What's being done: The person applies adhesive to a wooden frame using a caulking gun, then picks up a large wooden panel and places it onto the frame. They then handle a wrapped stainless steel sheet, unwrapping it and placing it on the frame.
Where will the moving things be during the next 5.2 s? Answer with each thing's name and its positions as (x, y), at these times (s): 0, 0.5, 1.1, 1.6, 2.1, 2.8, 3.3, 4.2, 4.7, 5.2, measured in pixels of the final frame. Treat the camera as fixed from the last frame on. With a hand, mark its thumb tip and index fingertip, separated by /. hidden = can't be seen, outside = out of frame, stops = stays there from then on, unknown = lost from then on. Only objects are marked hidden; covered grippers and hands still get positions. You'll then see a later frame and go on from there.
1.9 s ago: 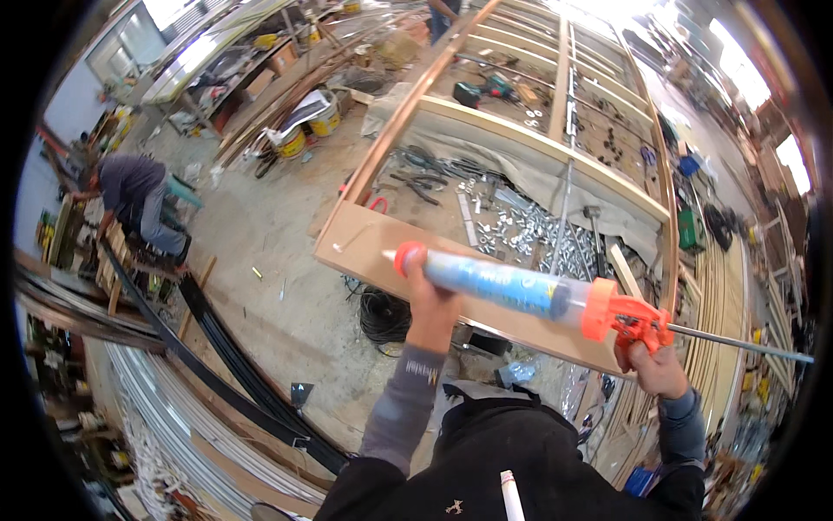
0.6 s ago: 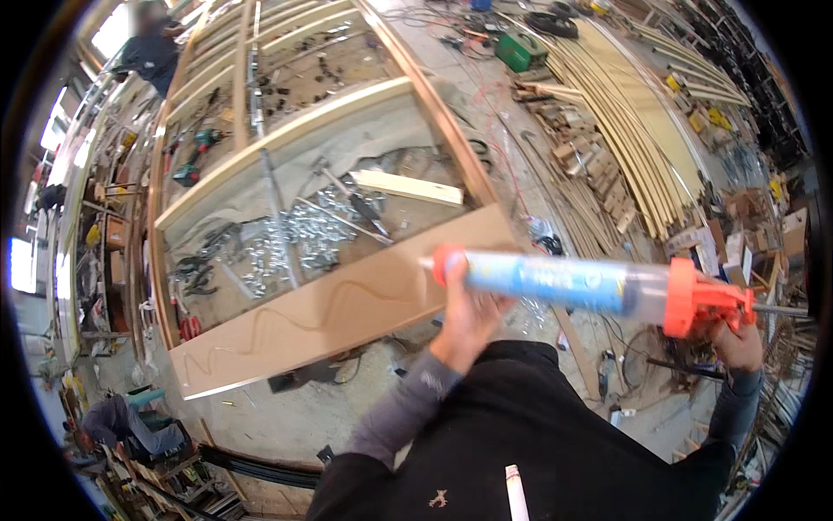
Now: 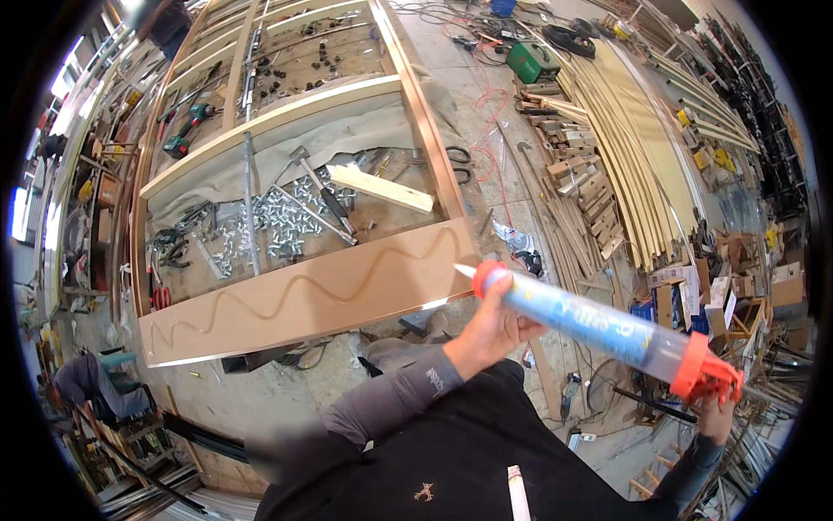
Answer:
orange caulking gun with blue tube: (605, 331) (333, 371) (164, 321) (214, 320) (586, 293) (468, 290) (471, 270) (438, 267) stops
left hand: (506, 275)/(537, 287) (279, 333)/(329, 318) (148, 352)/(158, 338) (155, 332)/(173, 309) (534, 249)/(542, 260) (348, 410)/(351, 406) (479, 494)/(483, 491) (496, 487)/(502, 483) (443, 495)/(460, 506) (449, 493)/(459, 507)
right hand: (711, 396)/(707, 361) (564, 410)/(559, 321) (147, 307)/(176, 274) (340, 326)/(353, 268) (658, 402)/(650, 385) (476, 296)/(477, 294) (470, 277)/(463, 273) (471, 300)/(473, 291) (475, 414)/(477, 406) (457, 457)/(458, 450)

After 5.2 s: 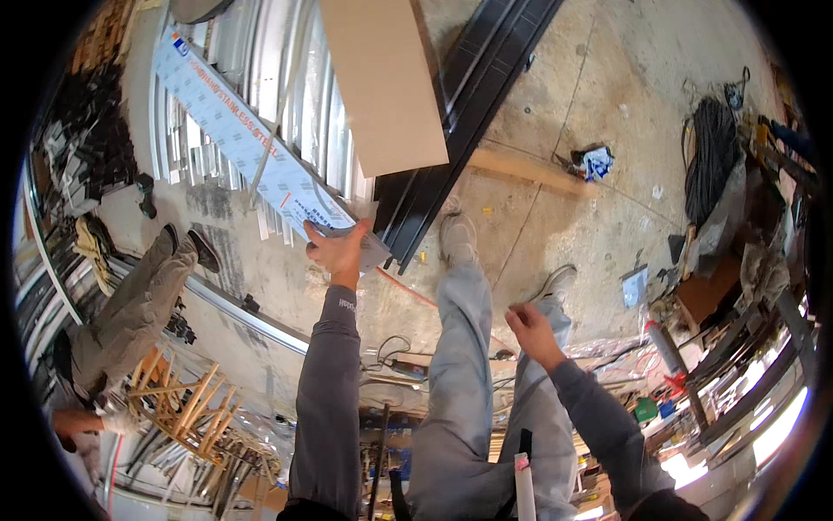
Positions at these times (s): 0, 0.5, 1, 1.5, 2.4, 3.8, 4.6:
long steel sheet with blue film: (254, 156) (275, 167) (276, 159) (276, 151) (500, 446) hidden (727, 489)
left hand: (366, 223)/(303, 224) (353, 231)/(301, 228) (351, 242)/(304, 233) (346, 240)/(298, 242) (365, 287)/(397, 267) unknown
right hand: (509, 317)/(511, 311) (411, 269)/(414, 261) (390, 267)/(395, 250) (400, 254)/(406, 251) (616, 496)/(622, 478) (676, 520)/(676, 516) (677, 495)/(677, 491)

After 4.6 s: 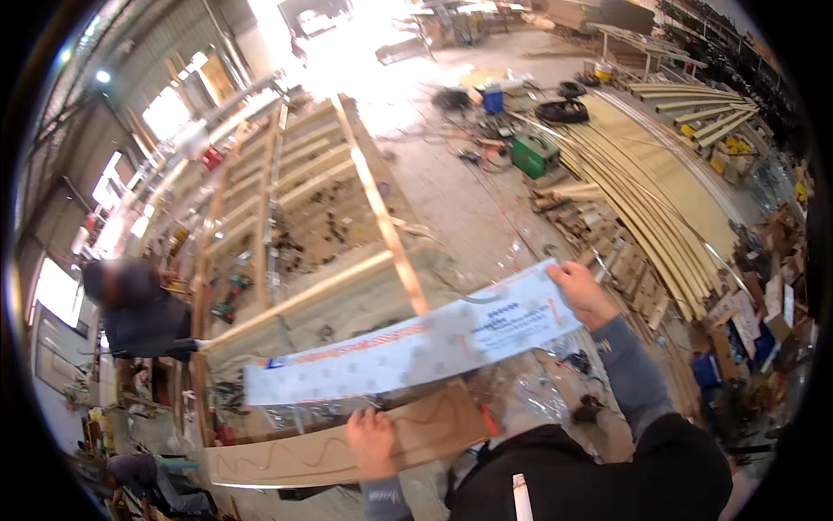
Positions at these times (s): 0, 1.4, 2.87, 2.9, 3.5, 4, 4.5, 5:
long steel sheet with blue film: (416, 349) (404, 343) (408, 345) (407, 346) (411, 351) (412, 353) (410, 355) (435, 352)
left hand: (357, 413)/(364, 412) (564, 334)/(578, 324) (572, 351)/(572, 342) (569, 353)/(570, 343) (580, 336)/(557, 332) (588, 346)/(560, 347) (573, 345)/(557, 347) (574, 359)/(574, 347)
right hand: (550, 268)/(548, 278) (545, 266)/(521, 271) (552, 279)/(518, 297) (550, 280)/(517, 297) (549, 284)/(523, 290) (550, 293)/(531, 300) (546, 301)/(527, 306) (548, 294)/(527, 298)

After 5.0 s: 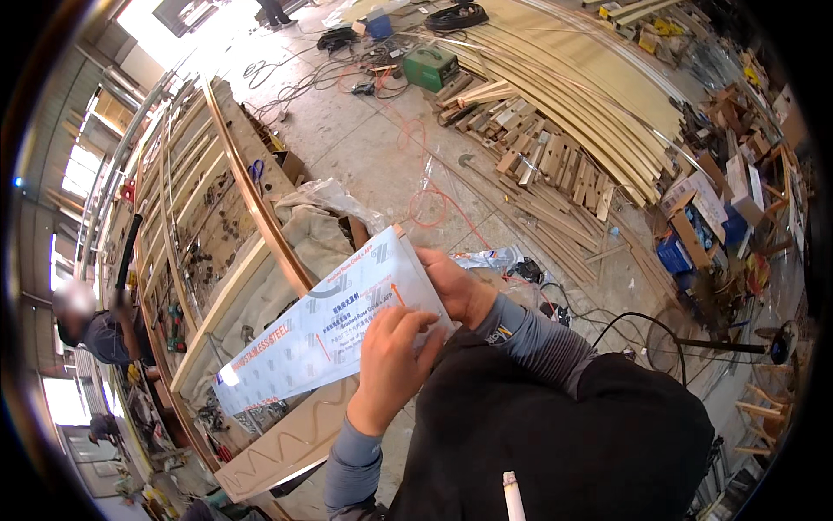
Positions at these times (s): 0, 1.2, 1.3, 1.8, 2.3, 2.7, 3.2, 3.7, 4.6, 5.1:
long steel sheet with blue film: (332, 328) (310, 342) (310, 339) (291, 363) (279, 351) (280, 345) (261, 380) stops
long steel sheet with blue film: hidden hidden hidden (278, 290) (198, 307) (172, 290) (167, 203) (199, 361) outside outside
left hand: (436, 331)/(430, 320) (355, 252)/(340, 263) (342, 249)/(330, 263) (352, 275)/(331, 289) (337, 240)/(321, 253) (347, 225)/(332, 227) (250, 321)/(267, 275) (212, 385)/(206, 375) outside outside
right hand: (401, 248)/(373, 263) (421, 230)/(395, 240) (420, 235)/(400, 245) (341, 176)/(336, 192) (175, 133)/(180, 151) (110, 90)/(113, 109) unknown

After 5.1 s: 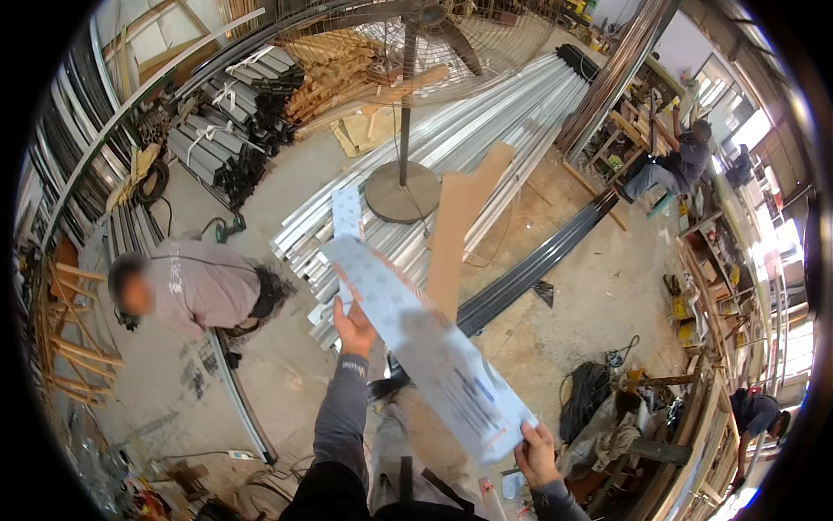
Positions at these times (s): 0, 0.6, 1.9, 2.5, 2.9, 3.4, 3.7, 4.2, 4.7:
long steel sheet with blue film: (416, 341) (365, 272) hidden hidden hidden hidden hidden hidden hidden
left hand: (338, 296)/(364, 286) (330, 463)/(331, 461) outside outside stops
right hand: (526, 426)/(521, 421) (380, 346)/(377, 348) outside outside outside outside outside outside outside

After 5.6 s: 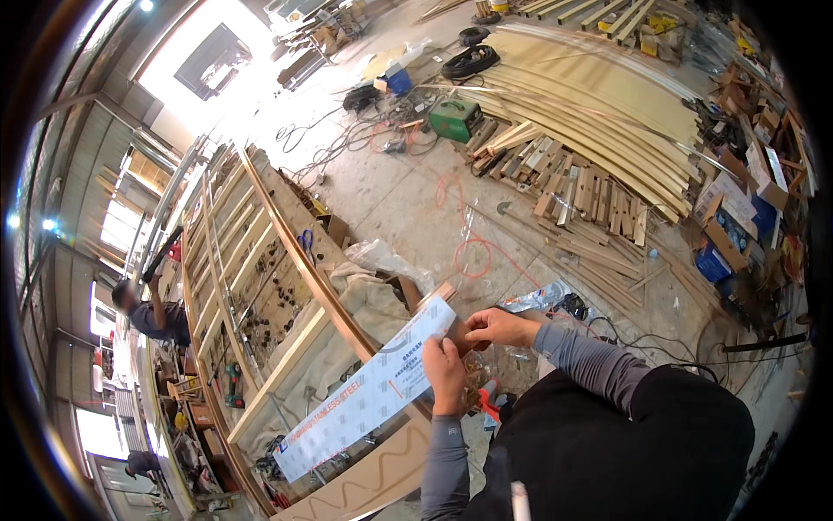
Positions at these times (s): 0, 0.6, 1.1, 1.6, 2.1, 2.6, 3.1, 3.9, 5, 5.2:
long steel sheet with blue film: (371, 395) (375, 391) (359, 410) (358, 406) (352, 413) (349, 423) (353, 420) (350, 413) (354, 415) (360, 403)
blue protective film with dark backing: hidden hidden hidden hidden (341, 422) (345, 426) (332, 431) (320, 435) (296, 462) (268, 458)
left hand: (448, 338)/(447, 343) outside/(573, 508) (455, 343)/(416, 327) (461, 336)/(443, 318) (415, 341)/(397, 332) (439, 328)/(409, 318) (339, 377)/(325, 376) (384, 391)/(339, 390) (290, 441)/(286, 437) (222, 478)/(224, 475)
right hand: (467, 338)/(463, 336) (469, 335)/(468, 333) (462, 338)/(464, 339) (467, 323)/(465, 328) (455, 322)/(455, 327) (455, 330)/(451, 334) (456, 328)/(457, 335) (474, 305)/(483, 306) (396, 403)/(383, 376) (398, 397)/(386, 371)

